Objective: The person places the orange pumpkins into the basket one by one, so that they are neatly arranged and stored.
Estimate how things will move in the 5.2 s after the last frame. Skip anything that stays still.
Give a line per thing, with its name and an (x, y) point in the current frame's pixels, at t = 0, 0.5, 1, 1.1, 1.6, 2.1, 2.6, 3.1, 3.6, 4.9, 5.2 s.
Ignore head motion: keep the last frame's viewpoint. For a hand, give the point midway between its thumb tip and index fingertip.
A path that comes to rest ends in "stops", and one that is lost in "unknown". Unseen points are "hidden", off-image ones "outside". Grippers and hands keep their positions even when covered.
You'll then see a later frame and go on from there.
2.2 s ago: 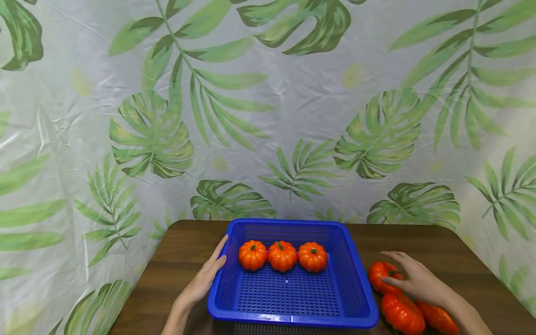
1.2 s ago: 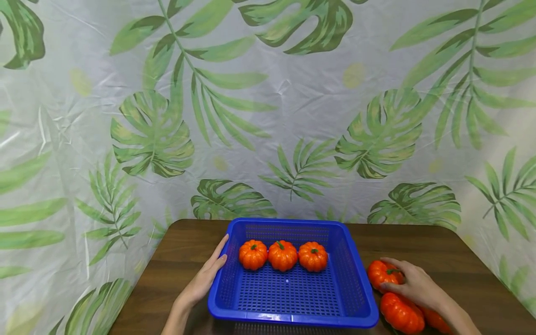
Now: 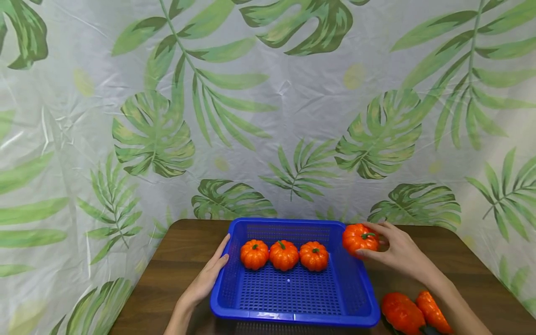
small orange pumpkin: (360, 241) (324, 247) (296, 265) (290, 268) (270, 272) (261, 284) (260, 286) (262, 286) (255, 289) stops
right hand: (360, 236) (325, 243) (297, 259) (291, 261) (271, 266) (261, 278) (261, 281) (268, 281) (261, 283) (367, 270) (402, 278)

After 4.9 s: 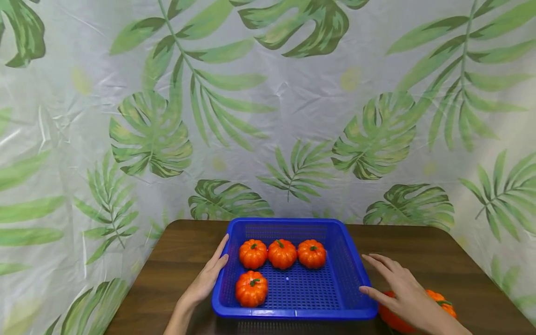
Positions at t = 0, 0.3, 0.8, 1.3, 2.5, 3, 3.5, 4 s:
small orange pumpkin: (440, 306) (440, 306) (440, 306) (434, 309) (421, 279) (386, 256) (354, 243) (319, 253)
right hand: (362, 269) (397, 277) (435, 290) (435, 298) (424, 271) (391, 250) (358, 237) (322, 245)

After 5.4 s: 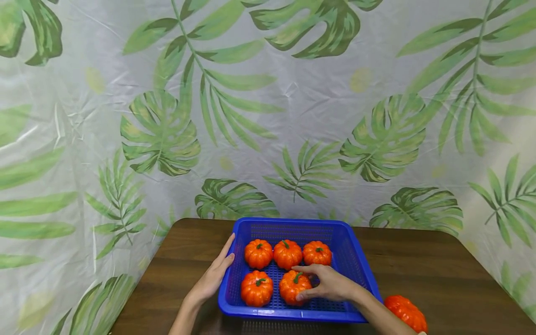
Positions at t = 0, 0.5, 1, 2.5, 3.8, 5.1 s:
small orange pumpkin: (406, 315) (406, 315) (406, 315) (405, 316) (407, 309) (405, 302)
right hand: (297, 280) (297, 281) (298, 277) (407, 304) (400, 297) (402, 295)

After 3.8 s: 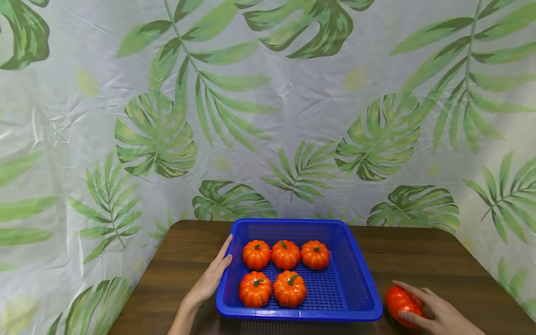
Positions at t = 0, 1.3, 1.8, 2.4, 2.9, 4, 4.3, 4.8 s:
small orange pumpkin: (405, 307) (403, 300) (404, 303) (407, 302) (406, 282) (398, 261) (389, 256) (373, 253)
right hand: (398, 295) (400, 293) (399, 291) (402, 290) (401, 276) (401, 253) (393, 250) (374, 247)

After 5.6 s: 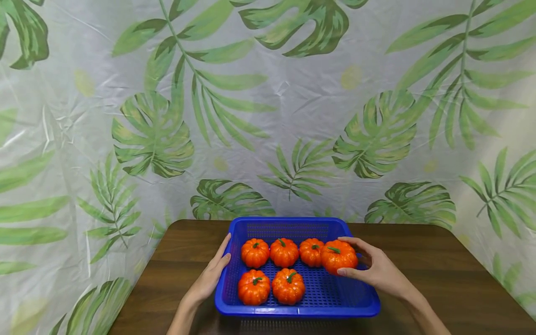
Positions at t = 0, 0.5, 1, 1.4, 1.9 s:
small orange pumpkin: (339, 258) (323, 270) (320, 281) stops
right hand: (341, 251) (322, 264) (316, 276) stops

